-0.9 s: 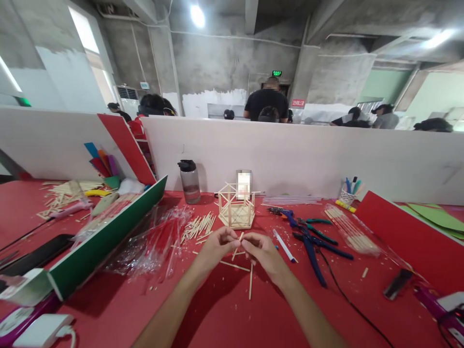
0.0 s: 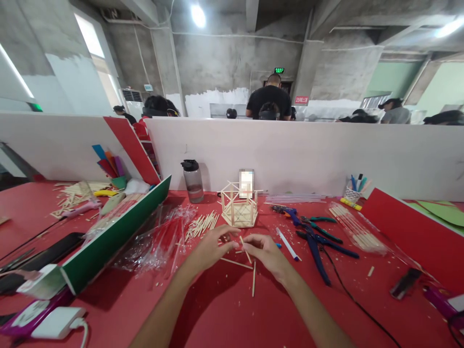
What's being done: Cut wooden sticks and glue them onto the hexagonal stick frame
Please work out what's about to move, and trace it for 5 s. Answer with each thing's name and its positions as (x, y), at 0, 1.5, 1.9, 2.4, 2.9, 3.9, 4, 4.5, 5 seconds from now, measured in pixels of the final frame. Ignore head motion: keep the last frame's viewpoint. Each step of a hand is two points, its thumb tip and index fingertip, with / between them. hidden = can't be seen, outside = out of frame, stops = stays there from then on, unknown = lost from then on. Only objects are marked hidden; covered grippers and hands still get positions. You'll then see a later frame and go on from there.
short wooden stick: (246, 249) (249, 248) (249, 249) (248, 250) (250, 245) (243, 245) (243, 244) (244, 244) (235, 225)
long wooden stick: (233, 262) (233, 262) (233, 262) (235, 260) (243, 262) (251, 275) (251, 274) (253, 275) (254, 269)
left hand: (236, 242)/(239, 233) (192, 221)/(192, 229) (191, 232)/(195, 234) (208, 254)/(207, 255) (215, 236)/(213, 240) (244, 234)/(245, 226) (245, 235)/(245, 225) (245, 235)/(243, 225) (241, 230)/(238, 223)

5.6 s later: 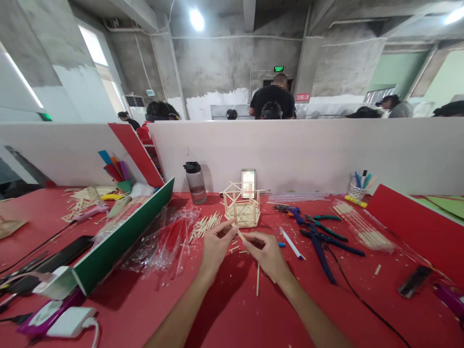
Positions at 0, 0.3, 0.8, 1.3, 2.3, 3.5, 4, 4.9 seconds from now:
short wooden stick: (236, 215) (235, 215) (235, 214) (236, 216) (237, 237) (251, 253) (253, 251) (254, 255)
long wooden stick: (252, 249) (250, 246) (251, 245) (249, 240) (256, 225) (259, 233) (258, 230) (261, 234)
left hand: (239, 227)/(237, 220) (240, 227)/(237, 219) (240, 227)/(236, 218) (240, 228)/(235, 212) (244, 233)/(244, 237) (259, 259)/(255, 258) (262, 259)/(256, 259) (263, 256)/(256, 262)
right hand: (243, 241)/(238, 237) (244, 239)/(239, 234) (245, 239)/(241, 234) (247, 239)/(242, 236) (256, 233)/(255, 234) (251, 240)/(255, 244) (251, 237)/(254, 241) (262, 230)/(257, 224)

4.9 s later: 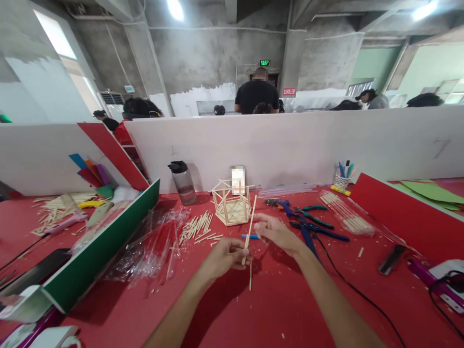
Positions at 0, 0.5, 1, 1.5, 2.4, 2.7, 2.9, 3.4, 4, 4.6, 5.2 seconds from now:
short wooden stick: (246, 250) (243, 247) (240, 242) (242, 243) (246, 252) (245, 252) (246, 252) (247, 253) (234, 239) (200, 227) (193, 222)
long wooden stick: (250, 230) (246, 226) (240, 224) (244, 223) (252, 231) (251, 231) (252, 232) (253, 232) (235, 222) (202, 207) (191, 203)
left hand: (254, 250)/(248, 257) (252, 247)/(248, 253) (247, 241)/(245, 247) (249, 243)/(250, 246) (253, 253)/(251, 257) (253, 252)/(250, 255) (254, 253)/(251, 257) (254, 255)/(253, 259) (241, 238)/(240, 242) (207, 228)/(206, 232) (198, 223)/(201, 223)
right hand: (252, 226)/(247, 220) (260, 219)/(265, 231) (252, 232)/(254, 238) (252, 237)/(252, 233) (256, 218)/(259, 220) (292, 199)/(290, 203) (309, 194)/(302, 199) (250, 240)/(245, 234) (257, 243)/(258, 250) (218, 230)/(223, 236) (203, 234)/(204, 234)

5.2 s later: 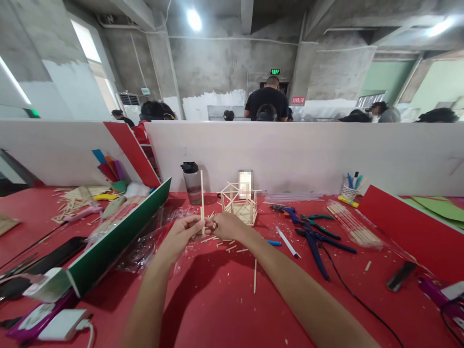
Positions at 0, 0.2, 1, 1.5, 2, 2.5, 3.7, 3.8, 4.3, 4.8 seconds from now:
short wooden stick: (203, 221) (205, 222) (247, 252) (248, 253) (247, 254) (249, 255) (246, 253) stops
long wooden stick: (202, 203) (206, 204) (253, 233) stops
left hand: (208, 222)/(210, 223) (211, 225)/(212, 225) (256, 255)/(250, 257) (259, 253)/(253, 256) (258, 251)/(252, 255) (258, 251)/(255, 257) (257, 251)/(249, 258) stops
right hand: (210, 234)/(210, 234) (217, 241)/(212, 236) (248, 239)/(248, 245) (249, 241)/(249, 247) (248, 241)/(248, 246) (249, 243)/(251, 248) (307, 216)/(303, 210) (308, 217)/(307, 210) (310, 227)/(309, 220) (316, 243)/(307, 237)

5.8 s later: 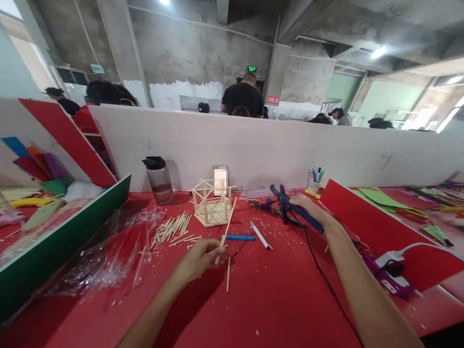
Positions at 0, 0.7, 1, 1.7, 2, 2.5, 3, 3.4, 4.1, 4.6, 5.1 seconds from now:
dark blue cutting pliers: (279, 229) (267, 220) (250, 239) (241, 237) (241, 237) (241, 238) (241, 238) (241, 237) (241, 238) (244, 242) (234, 248)

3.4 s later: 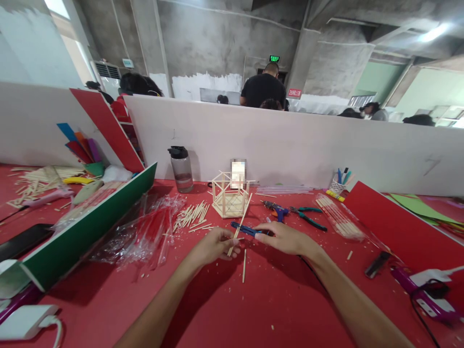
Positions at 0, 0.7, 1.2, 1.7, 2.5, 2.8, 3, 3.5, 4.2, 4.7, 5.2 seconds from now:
long wooden stick: (241, 224) (241, 225) (247, 228) (241, 223) (247, 226) (250, 228) (255, 228) (248, 217) (277, 206) (272, 208) (253, 207)
dark blue cutting pliers: (260, 233) (259, 233) (262, 238) (251, 243) (278, 237) (310, 229) (311, 235) stops
left hand: (244, 241)/(237, 248) (245, 242)/(237, 249) (231, 244)/(224, 250) (237, 244)/(244, 226) (228, 250)/(239, 238) (229, 251)/(241, 254) (233, 248)/(246, 253) (255, 208)/(260, 209) (243, 233)/(256, 233) (259, 219)/(261, 221) (248, 200)/(250, 204)
right hand: (254, 236)/(249, 234) (254, 236)/(252, 238) (258, 239)/(262, 246) (250, 245)/(251, 245) (278, 241)/(283, 241) (306, 230)/(317, 233) (307, 236)/(319, 237) (250, 216)/(246, 209) (276, 203)/(275, 211) (269, 204)/(269, 212) (256, 211)/(254, 214)

